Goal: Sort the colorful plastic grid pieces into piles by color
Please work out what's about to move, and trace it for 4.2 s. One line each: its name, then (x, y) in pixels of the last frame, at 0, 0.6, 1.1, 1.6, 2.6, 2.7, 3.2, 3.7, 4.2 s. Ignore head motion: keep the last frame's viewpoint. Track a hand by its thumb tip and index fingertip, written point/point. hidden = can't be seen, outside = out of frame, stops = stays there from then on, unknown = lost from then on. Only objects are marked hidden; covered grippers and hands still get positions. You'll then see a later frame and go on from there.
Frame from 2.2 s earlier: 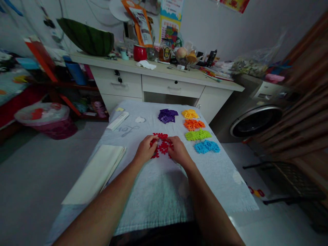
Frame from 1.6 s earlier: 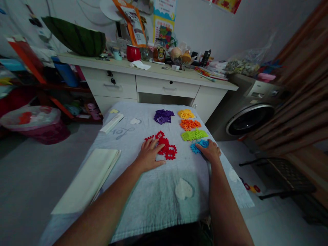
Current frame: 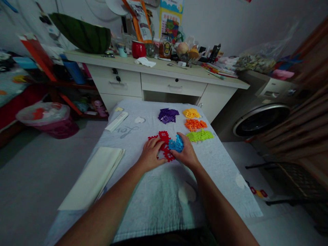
red plastic grid pieces: (165, 146) (162, 138) (162, 135) (165, 133) stops
blue plastic grid pieces: (176, 143) (158, 142) (154, 145) (162, 150) stops
green plastic grid pieces: (199, 136) (199, 136) (199, 136) (195, 136) (179, 138) (174, 138) (162, 140) (159, 139) (158, 137)
single green grid piece: hidden hidden hidden hidden (196, 137) (196, 137) (191, 135) (184, 136) hidden
left hand: (167, 160)/(165, 142) (159, 145)/(155, 134) (149, 138)/(147, 132) (154, 145)/(155, 136) (160, 149)/(158, 139) (161, 150)/(158, 138) (154, 142)/(150, 132) (145, 138)/(146, 132) (156, 146)/(156, 137)
right hand: (172, 150)/(176, 133) (168, 140)/(167, 132) (161, 154)/(157, 146) (199, 130)/(208, 125) (178, 143)/(177, 133) (173, 143)/(172, 132) (184, 134)/(185, 130) (181, 139)/(184, 131) (162, 149)/(160, 141)

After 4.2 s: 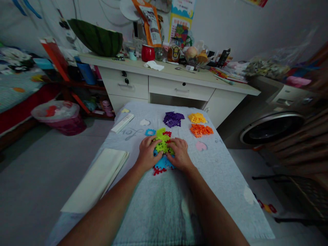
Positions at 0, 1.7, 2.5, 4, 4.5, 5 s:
orange plastic grid pieces: (201, 130) hidden (170, 148) (169, 152) (173, 156) (170, 152)
left hand: (161, 151)/(161, 142) (162, 149)/(160, 142) (158, 143)/(158, 137) (162, 150)/(165, 145) stops

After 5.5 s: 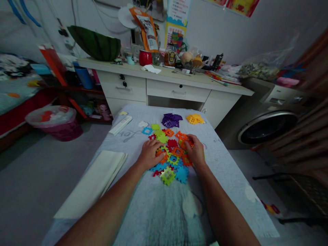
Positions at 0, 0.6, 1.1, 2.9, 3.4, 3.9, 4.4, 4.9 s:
orange plastic grid pieces: (176, 150) (173, 152) (174, 154) (178, 159) stops
purple plastic grid pieces: (171, 120) (171, 120) (171, 120) (169, 120) (166, 123) (161, 127) stops
left hand: (164, 153)/(164, 146) (166, 156)/(167, 147) (163, 150)/(162, 145) (162, 146)/(160, 141) (162, 146)/(159, 138) (163, 148)/(159, 137) (162, 148)/(159, 137) (164, 148)/(155, 134)
right hand: (185, 142)/(185, 137) (178, 146)/(175, 144) (190, 140)/(189, 139) (164, 117)/(170, 116) (171, 128)/(172, 128) (165, 117)/(168, 112) unknown

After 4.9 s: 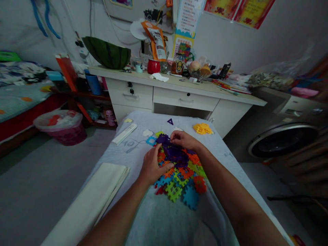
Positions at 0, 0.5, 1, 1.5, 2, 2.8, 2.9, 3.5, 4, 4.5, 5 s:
purple plastic grid pieces: (174, 152) (174, 152) (174, 152) (174, 152) (176, 163) (176, 157) (175, 156) (169, 152) (162, 149) (161, 145) (161, 145)
purple triangle grid piece: (170, 122) (170, 122) (171, 125) (174, 140) hidden hidden hidden hidden hidden hidden hidden
left hand: (171, 163)/(161, 145) (167, 160)/(165, 149) (167, 160)/(165, 151) (166, 159)/(162, 147) (163, 157)/(164, 150) (169, 163)/(165, 160) (165, 158)/(162, 158) (157, 153)/(156, 143) (172, 165)/(170, 168) (162, 158)/(160, 150) (162, 158)/(161, 151)
right hand: (171, 143)/(172, 141) (172, 126)/(170, 125) (172, 129)/(171, 128) (175, 144)/(172, 140) (180, 155)/(180, 158) (184, 156)/(178, 149) (183, 158)/(177, 154) (179, 171)/(179, 169) (177, 158)/(172, 153) (197, 151)/(193, 150) (197, 127)/(207, 121)

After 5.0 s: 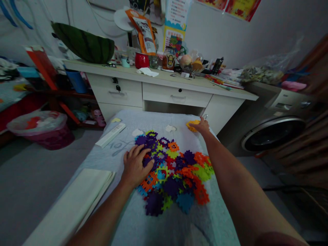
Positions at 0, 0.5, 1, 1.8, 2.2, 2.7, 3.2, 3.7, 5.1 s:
yellow plastic grid pieces: (193, 125) (191, 124) (191, 127) (165, 163) stops
right hand: (190, 124)/(200, 118) (188, 128)/(194, 121) (193, 131)/(195, 125) (178, 137)/(179, 130) (181, 132)/(191, 121) (183, 135)/(187, 129) (185, 134)/(189, 131) (177, 135)/(179, 132) (181, 142)/(184, 138)

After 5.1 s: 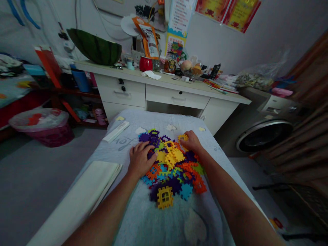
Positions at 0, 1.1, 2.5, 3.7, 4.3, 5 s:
left hand: (155, 153)/(154, 149) (155, 155)/(154, 149) (161, 166)/(163, 157) (166, 161)/(167, 158) (159, 160)/(164, 153) (160, 174)/(161, 153)
right hand: (181, 140)/(183, 137) (187, 149)/(182, 147) (187, 151)/(191, 151) unknown

